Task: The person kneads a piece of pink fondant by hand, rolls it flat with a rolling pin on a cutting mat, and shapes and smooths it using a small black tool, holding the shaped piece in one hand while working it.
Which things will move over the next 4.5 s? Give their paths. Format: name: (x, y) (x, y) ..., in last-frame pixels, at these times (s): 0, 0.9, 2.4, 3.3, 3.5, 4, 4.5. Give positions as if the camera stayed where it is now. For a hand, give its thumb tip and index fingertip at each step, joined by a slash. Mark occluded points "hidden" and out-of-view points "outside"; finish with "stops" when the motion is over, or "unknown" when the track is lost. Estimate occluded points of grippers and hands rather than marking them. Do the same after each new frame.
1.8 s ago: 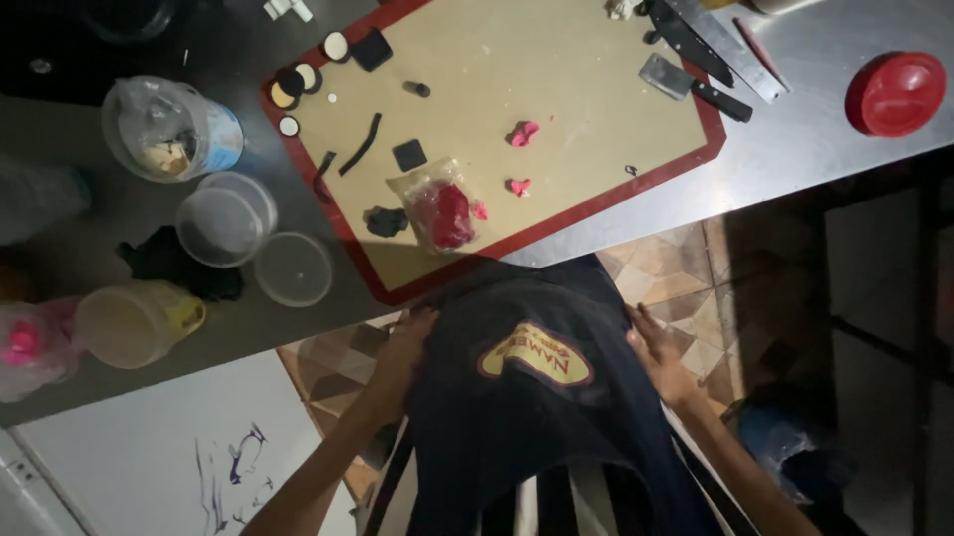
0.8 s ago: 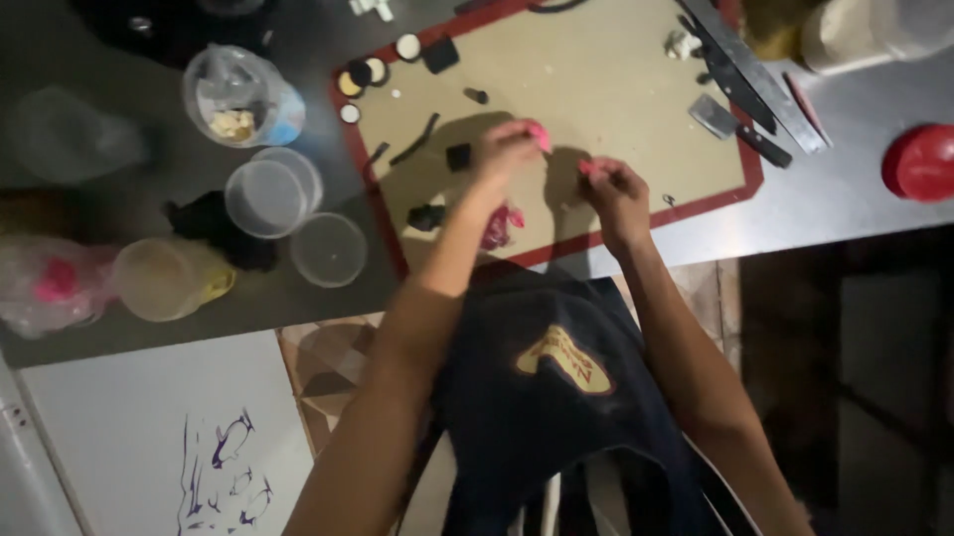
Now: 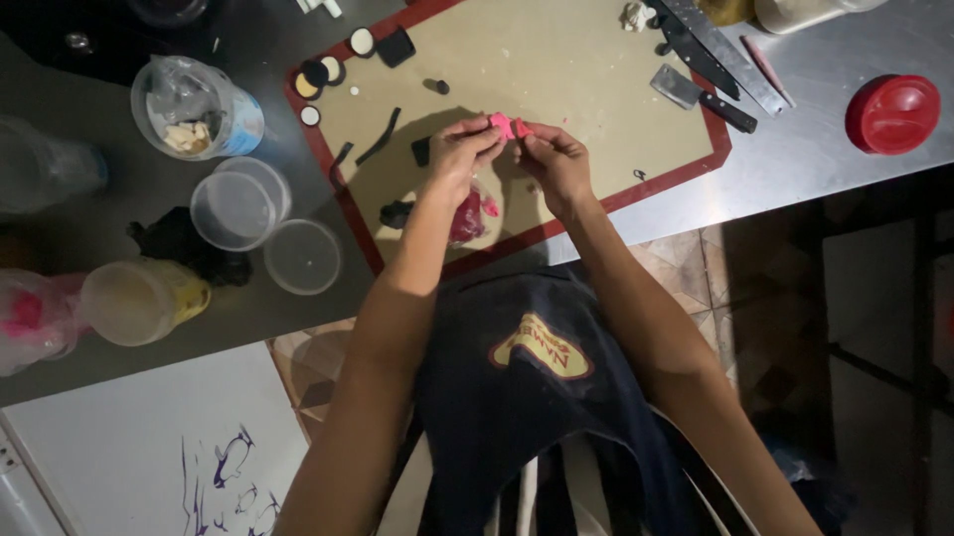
pink fondant piece: (501, 125) (507, 131) (482, 105) (458, 213) (458, 214) (454, 202) (520, 189)
left hand: (495, 131)/(491, 123) (499, 133)/(496, 125) (478, 124)/(475, 104) (455, 217)/(455, 198) (454, 217)/(454, 198) (453, 200)/(453, 186) (515, 178)/(519, 167)
right hand: (531, 138)/(525, 128) (527, 142)/(522, 131) (494, 139)/(489, 125) (471, 187)/(471, 187) (473, 186)/(477, 182) (502, 159)/(497, 163) (526, 180)/(525, 175)

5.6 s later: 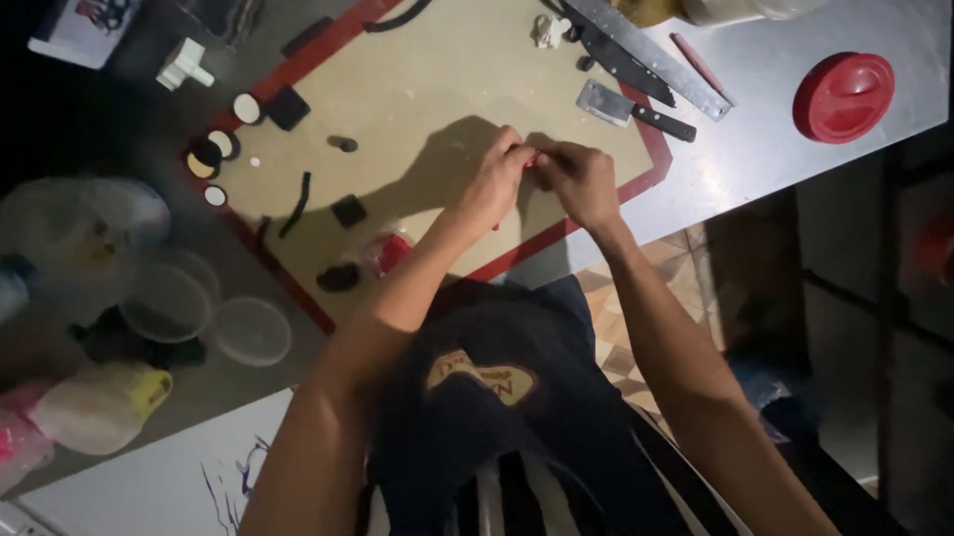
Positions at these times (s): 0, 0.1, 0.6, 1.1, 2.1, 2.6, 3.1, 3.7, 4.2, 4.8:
left hand: (525, 158)/(532, 153) (521, 159)/(526, 158) (516, 163)/(526, 152) (520, 151)/(522, 150) (513, 177)/(521, 156) (525, 156)/(536, 137) (525, 158)/(521, 146) (550, 170)/(543, 182) (534, 179)/(534, 173) (530, 195)/(529, 197)
right hand: (541, 158)/(539, 146) (539, 158)/(536, 148) (528, 152)/(529, 137) (527, 160)/(530, 148) outside (535, 158)/(528, 151) (538, 160)/(534, 157) (552, 168)/(547, 156) (541, 176)/(543, 172) (534, 181)/(552, 180)

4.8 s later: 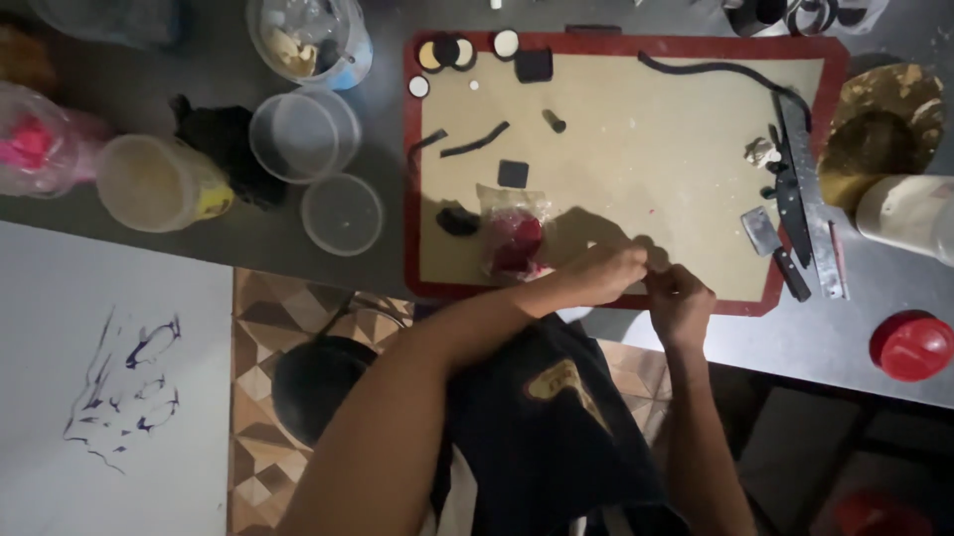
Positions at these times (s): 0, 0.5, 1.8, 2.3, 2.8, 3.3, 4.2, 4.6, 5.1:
left hand: (640, 276)/(637, 276) (646, 281)/(645, 277) (637, 249)/(646, 247) (645, 252)/(644, 253) (629, 252)/(639, 253) (632, 262)/(633, 260) (624, 249)/(632, 241) (636, 255)/(643, 247) (614, 244)/(630, 236)
right hand: (652, 268)/(664, 277) (663, 275)/(670, 278) (656, 260)/(656, 252) (656, 254)/(659, 249) (654, 264)/(660, 256) (657, 257)/(664, 249) (641, 254)/(648, 243) (644, 253)/(647, 255) (683, 317)/(688, 316)

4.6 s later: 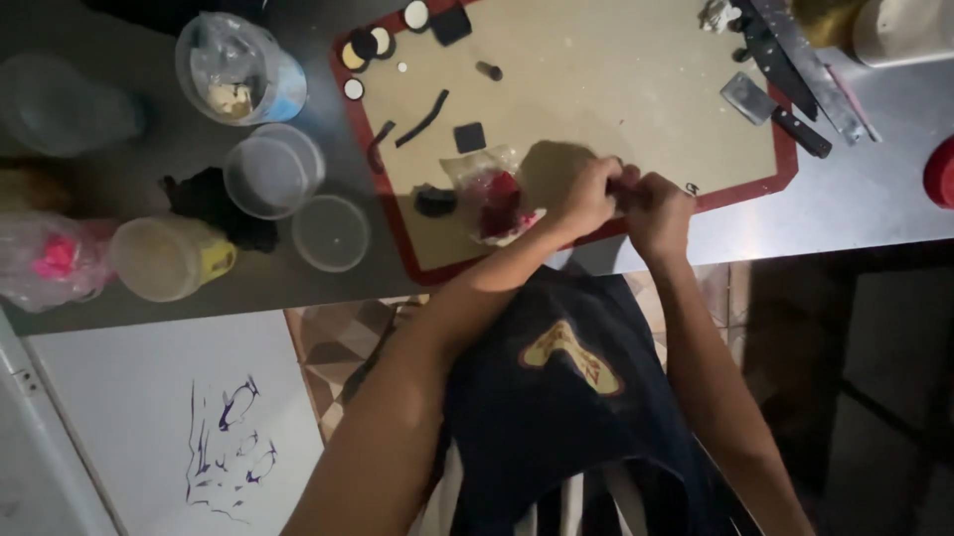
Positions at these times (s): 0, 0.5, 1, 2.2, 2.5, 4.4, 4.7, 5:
pink fondant piece: (617, 186) (615, 193) hidden (598, 155) (588, 180) hidden hidden (736, 281)
yellow rolling pin: hidden hidden hidden hidden hidden outside outside (853, 353)
left hand: (621, 195)/(626, 184) (597, 191)/(611, 177) (620, 213)/(637, 209) (607, 164)/(605, 141) (576, 199)/(586, 170) unknown
right hand: (629, 190)/(634, 190) (694, 242)/(698, 239) (659, 284)/(662, 282) (631, 239)/(625, 212) (658, 201)/(657, 184) outside (948, 480)/(928, 465) (695, 368)/(702, 359)

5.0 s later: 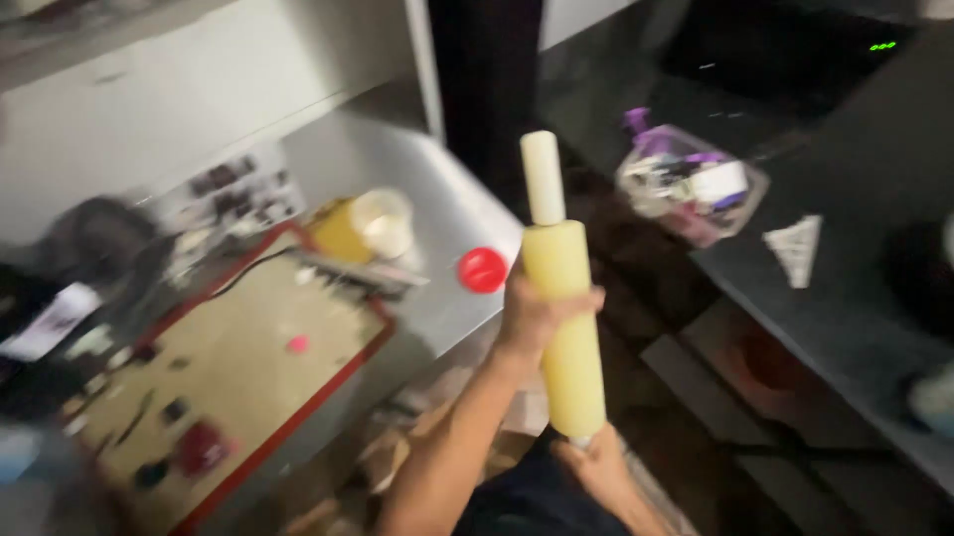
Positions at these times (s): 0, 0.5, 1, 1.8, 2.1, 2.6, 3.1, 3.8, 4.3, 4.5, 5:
pink fondant piece: (298, 344) (298, 344) (314, 425) (314, 383) (314, 362) (314, 362) (358, 343) (327, 393) (323, 406) (324, 392) (314, 392)
yellow rolling pin: (565, 328) (517, 438) (372, 377) (397, 381) (376, 390) (357, 409) (390, 367) (371, 390) (362, 401) (388, 395) (469, 389)
left hand: (597, 295)/(568, 257) (150, 296)/(170, 302) (324, 430)/(313, 413) (283, 308)/(280, 307) (330, 332)/(325, 336) (310, 342)/(312, 347) (334, 307)/(334, 301) (353, 403)/(378, 404) (343, 417)/(356, 416) (331, 406)/(338, 406) (318, 443)/(330, 433)
right hand: (558, 445)/(560, 433) (562, 516)/(573, 499) (396, 471)/(413, 464) (426, 451)/(441, 437) (441, 446)/(453, 442) (429, 453)/(444, 441) (455, 427)/(473, 425) (364, 515)/(371, 502) outside/(345, 526) (383, 527)/(372, 514) (431, 516)/(434, 510)

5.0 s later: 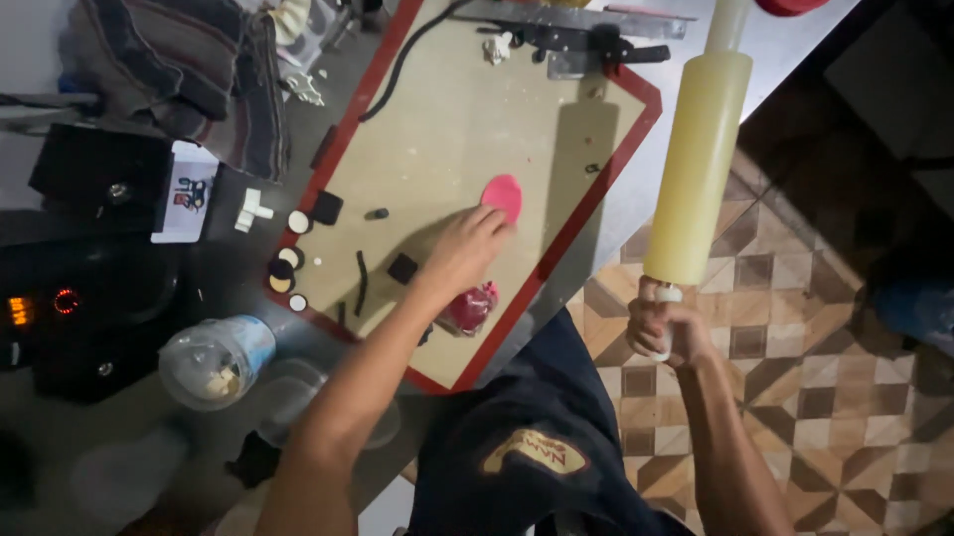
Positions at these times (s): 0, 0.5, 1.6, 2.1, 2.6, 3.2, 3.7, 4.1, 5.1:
pink fondant piece: (501, 198) (516, 200) (511, 200) (530, 198) (530, 198) (545, 189) (579, 171) (571, 180) (493, 195)
yellow rolling pin: (698, 168) (620, 204) (608, 201) (520, 221) (522, 223) (554, 176) (582, 167) (572, 173) (595, 165)
left hand: (493, 241)/(503, 229) (512, 197)/(510, 162) (492, 218)/(487, 179) (451, 118)/(444, 110) (453, 120)/(451, 120) (489, 74)/(479, 61) (553, 165)/(548, 152) (562, 176)/(550, 179) (541, 250)/(510, 182)
right hand: (659, 315)/(656, 307) (621, 326)/(630, 324) (630, 310)/(635, 307) (586, 292)/(594, 280) (580, 304)/(599, 295) (613, 260)/(623, 252) (611, 278)/(612, 273) (605, 278)/(604, 264) (616, 278)/(626, 269)

